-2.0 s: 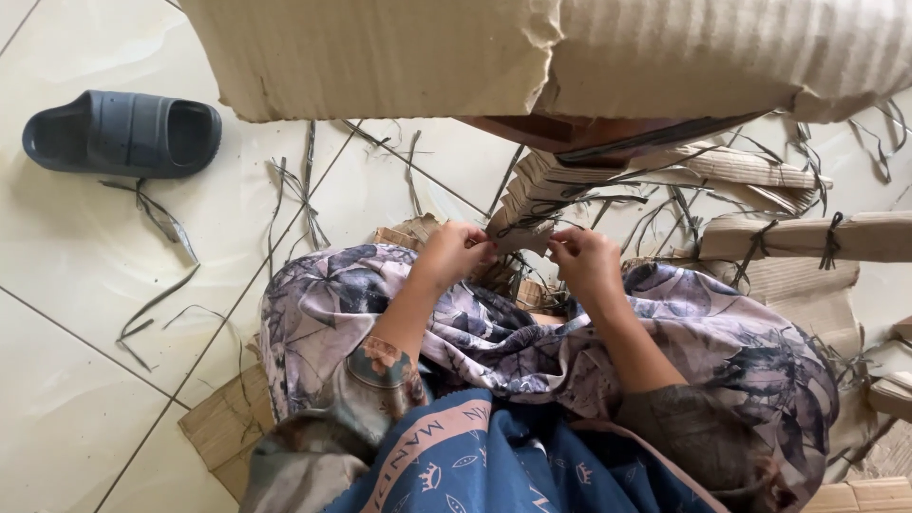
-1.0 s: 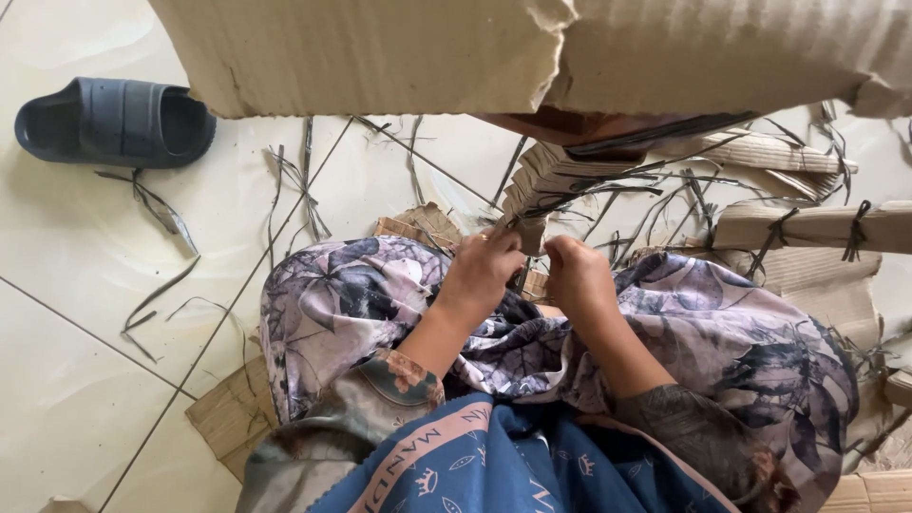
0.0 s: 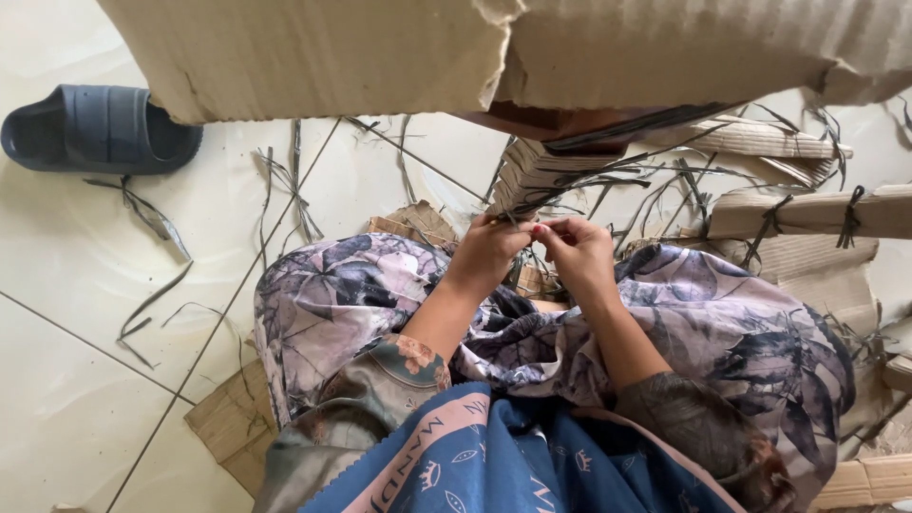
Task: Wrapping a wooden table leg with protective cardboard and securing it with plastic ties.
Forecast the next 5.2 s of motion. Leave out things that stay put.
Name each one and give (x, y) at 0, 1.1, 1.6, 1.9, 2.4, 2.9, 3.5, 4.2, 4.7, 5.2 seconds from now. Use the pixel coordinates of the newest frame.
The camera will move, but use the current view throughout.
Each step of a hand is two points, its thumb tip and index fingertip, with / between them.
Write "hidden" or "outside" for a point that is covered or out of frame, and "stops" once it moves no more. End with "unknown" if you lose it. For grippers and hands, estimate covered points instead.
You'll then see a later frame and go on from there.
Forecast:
left hand: (522, 235)/(533, 239) (514, 251)/(522, 262) (527, 252)/(529, 258) (524, 253)/(525, 263) (505, 249)/(507, 254) (534, 227)/(530, 229) (535, 226)/(512, 244) (542, 233)/(531, 231) (532, 240)/(528, 232) (511, 250)/(520, 228)
right hand: (536, 229)/(538, 226) (527, 231)/(537, 223) (547, 243)/(552, 226) (559, 231)/(567, 218) (556, 204)/(564, 192) (563, 208)/(567, 196) (557, 240)/(560, 223) (541, 233)/(537, 223) stops

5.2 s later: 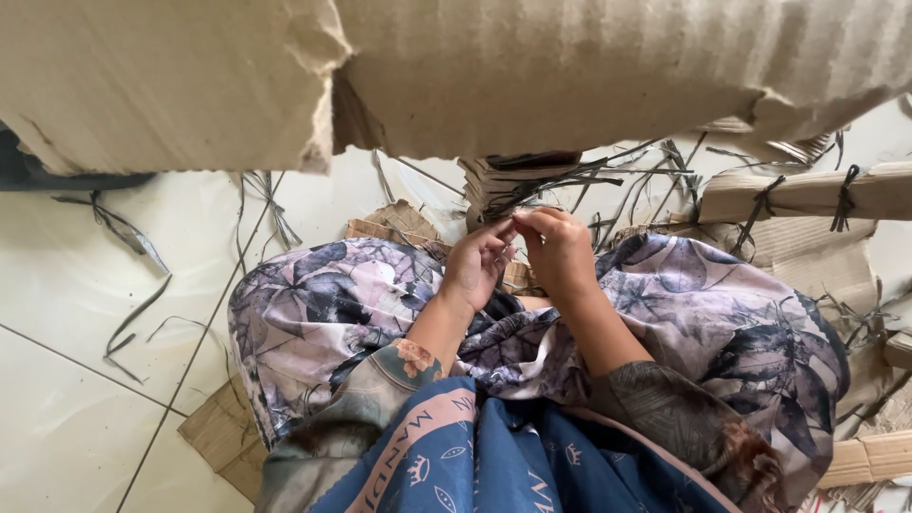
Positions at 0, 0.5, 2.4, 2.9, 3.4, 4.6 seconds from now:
black plastic tie: (510, 214) (513, 216) (500, 207) (500, 207) (500, 207) (492, 207)
left hand: (499, 243)/(507, 220) (524, 220)/(511, 238) unknown
right hand: (521, 225)/(515, 218) (530, 228)/(519, 221) (500, 261)/(518, 261) (493, 266)/(515, 276) (531, 257)/(530, 265) (530, 292)/(512, 242)

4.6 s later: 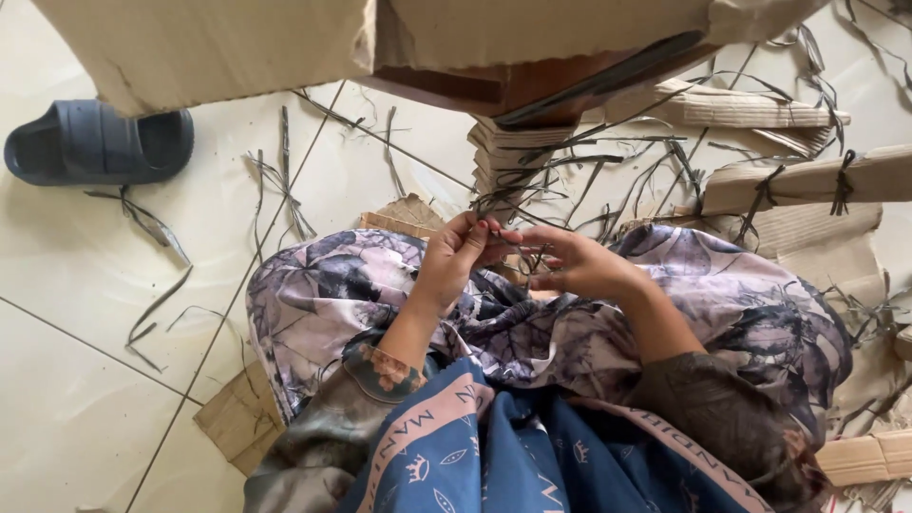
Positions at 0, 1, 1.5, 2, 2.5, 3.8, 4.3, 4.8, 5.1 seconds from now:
wooden chair wrapped in cardboard: (484, 43) (484, 43) (484, 43) (484, 43) (484, 43) (484, 43) (484, 43) (484, 43) outside
long black plastic strand: (530, 256) (584, 211) (566, 242) (570, 247) (614, 213) (642, 163) (676, 164) (665, 180) hidden
left hand: (482, 218)/(493, 227) (477, 255)/(476, 232) (534, 320)/(549, 311) (534, 323)/(537, 315) (575, 302)/(575, 262) (437, 183)/(428, 152) (427, 176)/(427, 152) (485, 231)/(471, 167) (550, 228)/(497, 167)
right hand: (530, 291)/(513, 241) (590, 220)/(587, 205) (573, 229)/(579, 226) (573, 222)/(572, 220) (631, 177)/(621, 185) (645, 135)/(641, 127) (703, 106)/(704, 92) (688, 109)/(689, 101) outside/(781, 71)

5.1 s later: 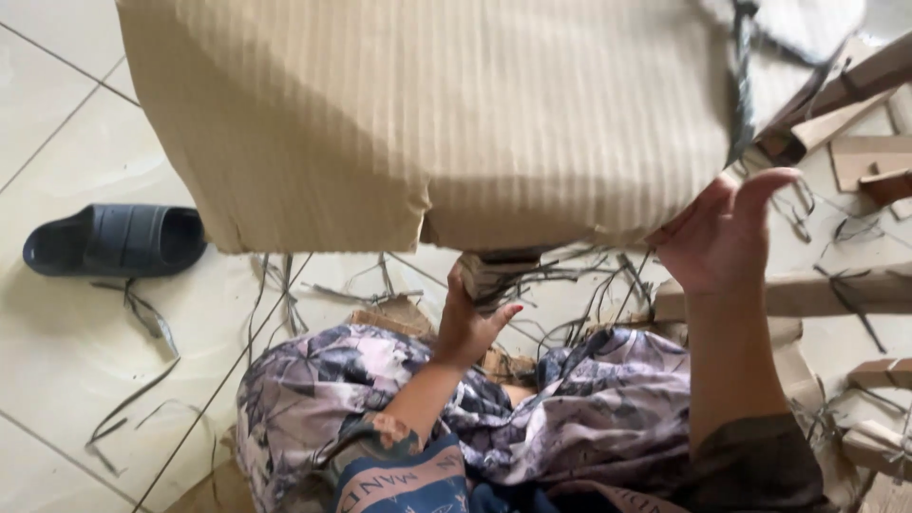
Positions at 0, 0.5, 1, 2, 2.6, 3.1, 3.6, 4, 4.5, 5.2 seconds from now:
wooden chair wrapped in cardboard: (484, 107) (492, 76) (555, 67) (521, 24) (491, 35) (461, 55) (470, 63) (475, 50) (469, 14) (408, 3)
left hand: (518, 311)/(473, 256) (500, 308)/(502, 275) (468, 317)/(474, 282) (376, 281)/(369, 275) (387, 283)/(337, 246) (486, 320)/(433, 251) (507, 322)/(420, 266) (468, 311)/(351, 266) (425, 276)/(310, 220) (401, 249)/(282, 201)
right hand: (793, 175)/(678, 213) (789, 124)/(723, 96) (799, 198)/(706, 183) (588, 290)/(602, 277) (552, 250)/(571, 228) (560, 243)/(572, 238) (551, 281)/(566, 266) (530, 302)/(557, 292) (507, 311)/(539, 300) (571, 295)/(570, 244)

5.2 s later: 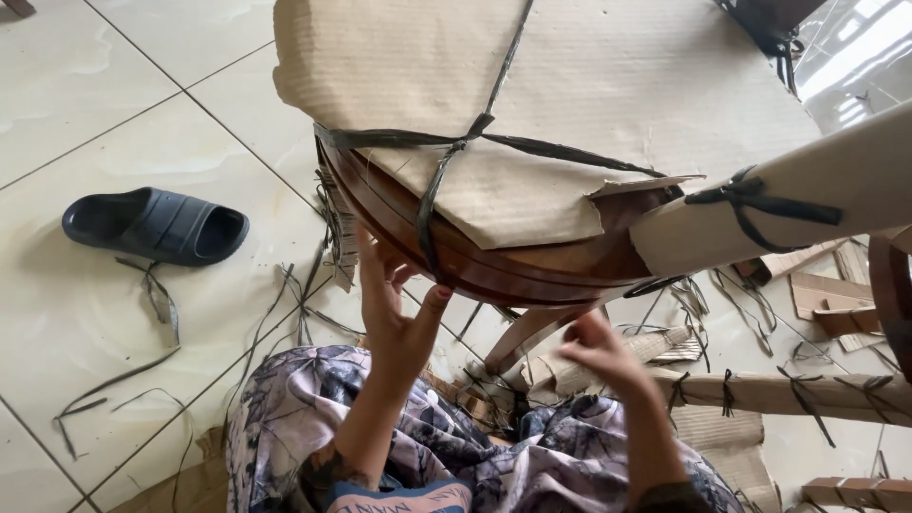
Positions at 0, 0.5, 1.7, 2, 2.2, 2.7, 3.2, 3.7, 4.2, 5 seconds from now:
wooden chair wrapped in cardboard: (534, 107) (534, 108) (641, 124) (635, 132) (621, 153) (630, 169) stops
long corrugated cardboard strip: (613, 359) (613, 359) (613, 359) (613, 359) (613, 359) (613, 359) (613, 359) (638, 360) (618, 379) (588, 341)
left hand: (451, 279)/(361, 218) (539, 328)/(525, 302) (535, 358)/(515, 323) (539, 368)/(517, 329) (497, 373)/(501, 333) (517, 422)/(535, 402) (543, 403)/(547, 371) (545, 410)/(558, 387) (442, 318)/(448, 301) (531, 369)/(523, 335)
right hand: (559, 360)/(564, 314) (680, 254)/(656, 263) (666, 306)/(672, 300) (656, 314)/(669, 307) (641, 338)/(648, 309) (576, 412)/(577, 418) (596, 371)/(592, 363) (565, 391)/(565, 354) (616, 406)/(630, 378) (610, 338)/(616, 368)

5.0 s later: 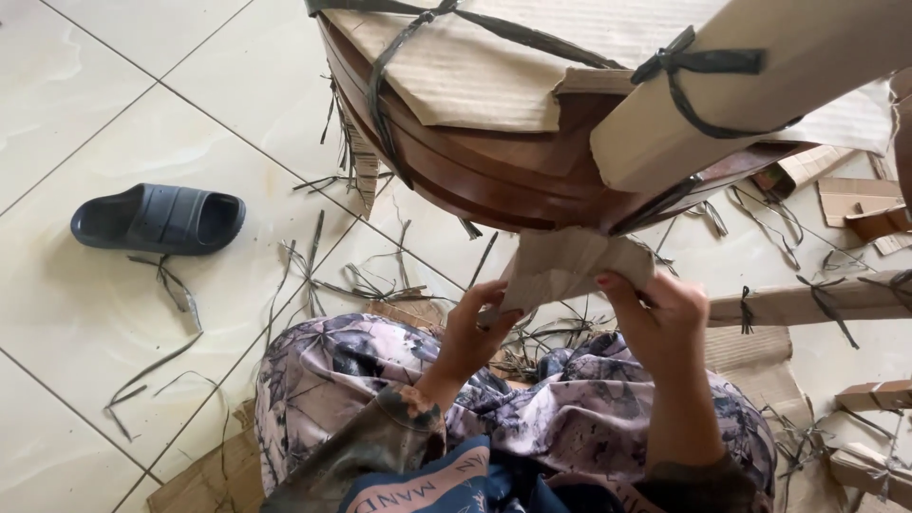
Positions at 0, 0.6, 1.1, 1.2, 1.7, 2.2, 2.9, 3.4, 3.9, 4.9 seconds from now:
long corrugated cardboard strip: (563, 268) (573, 318) (550, 269) (540, 279) (554, 307) (559, 287) (551, 274) (550, 267) (547, 282) (541, 270)
left hand: (526, 315)/(514, 282) (526, 339)/(527, 338) (501, 299)/(505, 296) (503, 305)/(507, 304) (551, 318)/(519, 274) (546, 331)/(510, 285) (543, 273)/(509, 240) (540, 265)/(511, 247) (540, 264)/(512, 256) (541, 266)/(494, 250)
right hand: (593, 267)/(604, 297) (612, 325)/(625, 305) (593, 262)/(600, 275) (580, 289)/(591, 282) (576, 304)/(574, 283) (603, 303)/(604, 288) (610, 248)/(644, 239) (563, 297)/(578, 291) (555, 296)/(585, 310) (614, 260)/(614, 256)

